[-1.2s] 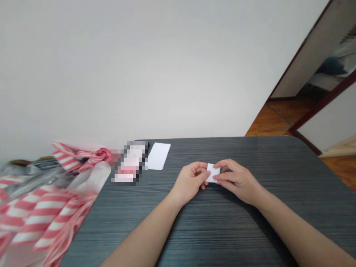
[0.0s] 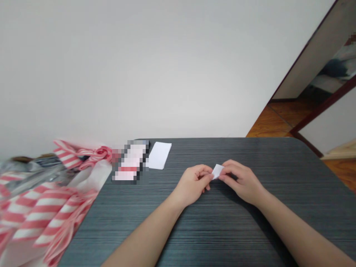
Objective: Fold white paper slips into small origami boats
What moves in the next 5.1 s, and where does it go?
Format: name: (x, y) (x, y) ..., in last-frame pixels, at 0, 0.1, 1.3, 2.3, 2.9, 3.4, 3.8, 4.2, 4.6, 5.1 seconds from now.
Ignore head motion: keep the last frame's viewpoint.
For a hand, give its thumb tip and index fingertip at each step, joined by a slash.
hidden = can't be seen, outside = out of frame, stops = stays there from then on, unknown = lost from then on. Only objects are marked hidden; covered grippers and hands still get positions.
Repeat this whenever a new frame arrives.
left hand: (215, 176)/(216, 177) (215, 176)/(217, 178) (216, 177)/(217, 179) (215, 178)/(217, 181) (216, 178)/(216, 189) (217, 177)/(215, 189) (215, 174)/(213, 185) stops

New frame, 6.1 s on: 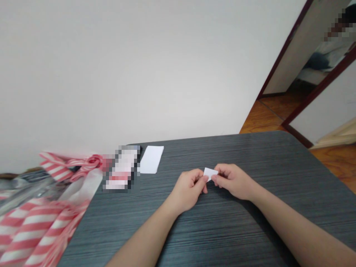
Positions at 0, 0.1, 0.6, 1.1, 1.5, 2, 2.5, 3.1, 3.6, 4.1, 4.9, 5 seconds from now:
folded white paper slip: (210, 174) (210, 174) (211, 171) (212, 179) (208, 176) (206, 177) (208, 179) (209, 181) (211, 178) (214, 183) (212, 178) (212, 178)
left hand: (209, 177)/(206, 191) (208, 177)/(206, 190) (207, 176)/(210, 184) (207, 177)/(209, 184) (204, 170)/(201, 173) (207, 174)/(206, 173) (209, 178)/(208, 176) (210, 179)/(207, 179) (208, 177)/(206, 184) (210, 180)/(209, 187) (208, 177)/(208, 183) (208, 178)/(209, 183)
right hand: (212, 178)/(216, 184) (212, 177)/(216, 183) (215, 171)/(220, 180) (214, 177)/(212, 175) (212, 179)/(212, 178) (211, 188)/(212, 183) (210, 179)/(211, 178) (209, 180)/(215, 179) (212, 176)/(215, 178) (212, 174)/(216, 180) (211, 179)/(215, 186) (212, 178)/(216, 186)

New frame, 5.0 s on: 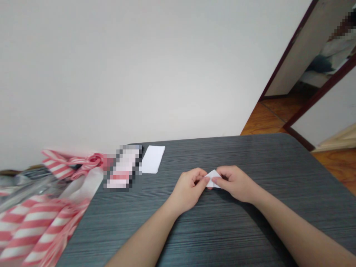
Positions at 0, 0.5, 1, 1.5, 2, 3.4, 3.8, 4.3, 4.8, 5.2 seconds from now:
left hand: (210, 178)/(211, 184) (208, 176)/(209, 184) (207, 175)/(208, 183) (208, 174)/(208, 184) (206, 173)/(209, 176) (210, 179)/(210, 185) (211, 178)/(211, 182) (209, 177)/(209, 189) (209, 177)/(209, 187) (210, 180)/(210, 191)
right hand: (213, 179)/(217, 187) (213, 183)/(212, 187) (214, 181)/(214, 187) (213, 180)/(214, 184) (214, 184)/(212, 180) (213, 179)/(212, 176) (213, 179)/(216, 186) stops

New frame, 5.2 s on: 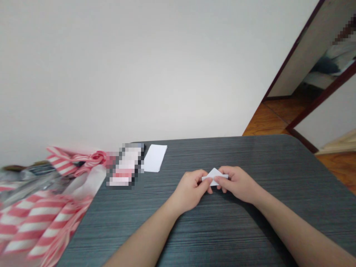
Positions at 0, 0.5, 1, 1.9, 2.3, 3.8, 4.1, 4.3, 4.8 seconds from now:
left hand: (212, 180)/(211, 191) (211, 179)/(211, 191) (211, 179)/(210, 190) (206, 172)/(205, 182) (207, 172)/(207, 182) (212, 178)/(209, 185) (212, 177)/(206, 181) (209, 173)/(213, 184) (208, 173)/(208, 182)
right hand: (215, 179)/(217, 185) (216, 178)/(218, 186) (216, 178)/(220, 187) (219, 172)/(223, 182) (218, 171)/(222, 180) (217, 177)/(217, 181) (221, 170)/(222, 174) (219, 174)/(219, 176) (213, 189)/(211, 180)

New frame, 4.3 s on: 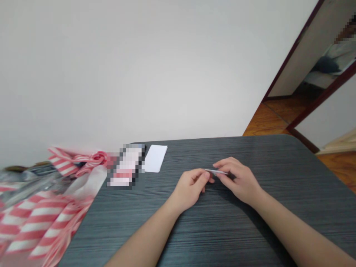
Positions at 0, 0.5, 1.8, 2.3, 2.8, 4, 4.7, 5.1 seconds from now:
folded white paper slip: (216, 172) (209, 177) (210, 174) (209, 174) (210, 173) (210, 173) (210, 173) (214, 170)
left hand: (209, 173)/(213, 184) (208, 173)/(208, 182) (207, 171)/(206, 183) (208, 174)/(208, 184) (214, 182)/(214, 180) (212, 177)/(211, 187) (211, 178)/(212, 187) (209, 174)/(208, 183)
right hand: (219, 174)/(219, 176) (213, 189)/(210, 180) (217, 182)/(212, 179) (217, 181)/(212, 182) (219, 174)/(215, 178) (216, 177)/(218, 184) (215, 178)/(217, 185) (217, 176)/(220, 184)

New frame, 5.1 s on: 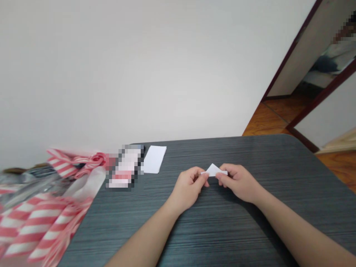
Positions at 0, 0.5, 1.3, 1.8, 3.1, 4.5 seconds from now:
left hand: (209, 175)/(208, 184) (206, 172)/(205, 184) (204, 170)/(202, 181) (206, 173)/(205, 181) (210, 177)/(214, 177) (208, 175)/(211, 177)
right hand: (216, 176)/(220, 184) (217, 175)/(220, 183) (218, 171)/(223, 181) (218, 173)/(221, 182) (218, 174)/(216, 178) (219, 172)/(220, 172)

